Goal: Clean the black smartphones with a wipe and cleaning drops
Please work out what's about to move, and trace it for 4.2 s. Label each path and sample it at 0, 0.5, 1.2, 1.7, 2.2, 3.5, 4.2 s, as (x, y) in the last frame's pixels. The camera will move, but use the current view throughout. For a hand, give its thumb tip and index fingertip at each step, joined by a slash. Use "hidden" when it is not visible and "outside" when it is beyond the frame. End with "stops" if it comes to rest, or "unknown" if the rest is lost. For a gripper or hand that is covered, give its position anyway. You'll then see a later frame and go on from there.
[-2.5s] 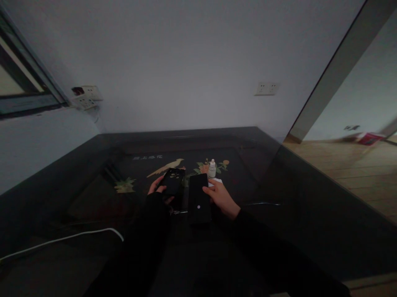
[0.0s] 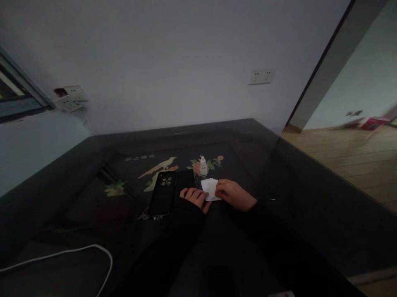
white wipe: (210, 190) (214, 206) (205, 192) (206, 191) (205, 188) (210, 193) (212, 195)
left hand: (208, 201)/(208, 194) (208, 199)/(209, 196) (197, 186)/(190, 181) (203, 191)/(199, 185) (200, 194)/(202, 184) (202, 190)/(201, 188) (208, 197)/(205, 191)
right hand: (217, 194)/(215, 197) (209, 194)/(204, 195) (212, 192)/(211, 186) (212, 193)/(211, 183) (211, 194)/(207, 182) (215, 185)/(214, 187) (214, 184)/(215, 188)

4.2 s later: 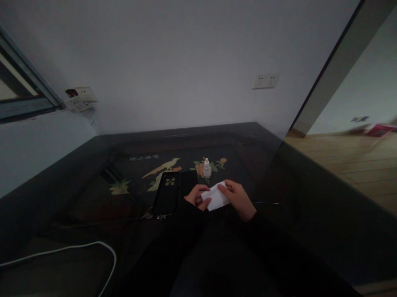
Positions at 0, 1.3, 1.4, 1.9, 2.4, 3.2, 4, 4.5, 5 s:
white dropper cap: (207, 161) (205, 161) (206, 162) (207, 161) (208, 161) (208, 156) (218, 180) (216, 152) (207, 162)
left hand: (212, 198)/(208, 192) (219, 219)/(218, 198) (219, 222)/(218, 199) (206, 175)/(202, 166) (210, 172)/(205, 168) stops
right hand: (218, 186)/(218, 189) (206, 163)/(209, 159) (204, 164)/(207, 161) (205, 165)/(207, 161) (206, 164)/(207, 161) (208, 155)/(206, 155) (219, 176)/(219, 179) (218, 151)/(217, 150) (208, 159)/(206, 156)

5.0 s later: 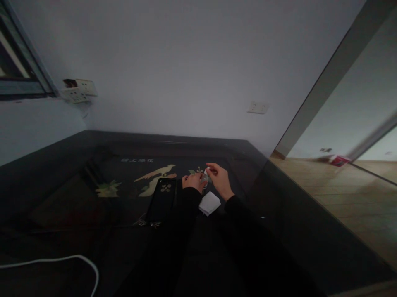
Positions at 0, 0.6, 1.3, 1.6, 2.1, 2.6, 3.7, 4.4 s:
left hand: (205, 182)/(203, 178) (205, 181)/(202, 177) (204, 182)/(197, 168) (203, 199)/(202, 192) (200, 197)/(201, 196) (196, 198)/(198, 192) (196, 197)/(197, 197) (196, 202)/(195, 201)
right hand: (208, 169)/(206, 166) (202, 169)/(207, 172) (206, 206)/(214, 194) (207, 206)/(211, 195) (210, 196)/(209, 184) (206, 203)/(202, 201) (204, 204)/(204, 206) (205, 194)/(200, 200)

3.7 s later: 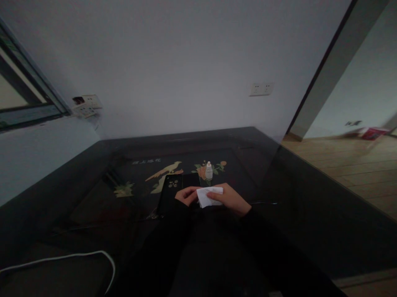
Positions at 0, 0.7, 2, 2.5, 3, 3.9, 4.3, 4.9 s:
black phone case with camera cutouts: (169, 195) (169, 195) (169, 195) (171, 194) (192, 201) (199, 214) stops
white wipe: (210, 196) (209, 196) (209, 190) (216, 184) (221, 177) (192, 194) stops
left hand: (199, 190)/(202, 190) (200, 194)/(200, 193) (192, 190)/(193, 184) (162, 189)/(161, 183) (184, 193)/(189, 190) (187, 195)/(197, 187) (189, 193)/(198, 185) (187, 198)/(192, 188)
right hand: (206, 196)/(208, 198) (207, 186)/(204, 192) (210, 184)/(205, 182) (217, 179)/(213, 179) (226, 174)/(219, 174) (196, 206)/(185, 191) (196, 205)/(185, 188) (195, 204)/(186, 186)

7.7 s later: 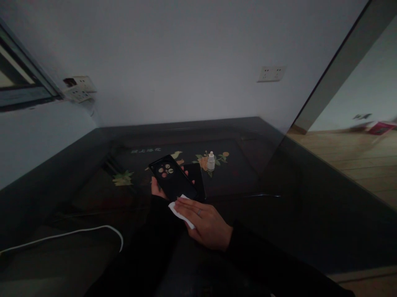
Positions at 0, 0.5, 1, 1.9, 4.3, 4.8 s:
white wipe: (180, 211) (180, 211) (186, 212) (192, 205) (198, 182) (193, 195)
right hand: (187, 224)/(174, 209) (188, 224)/(174, 210) (193, 222)/(180, 210) (196, 214)/(184, 204) (201, 188)/(192, 178) (200, 204)/(187, 193)

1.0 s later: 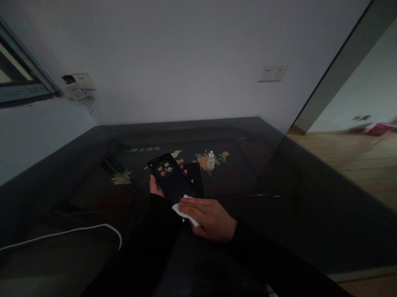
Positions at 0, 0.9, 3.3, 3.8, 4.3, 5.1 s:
black phone case with camera cutouts: (174, 184) (174, 184) hidden hidden (190, 200) (193, 218)
white wipe: (185, 211) (192, 204) (198, 181) (192, 194) (197, 185) (203, 181)
right hand: (192, 221)/(179, 209) (195, 213)/(183, 203) (201, 187)/(192, 177) (199, 203)/(186, 192) (202, 192)/(192, 183) (209, 190)/(196, 180)

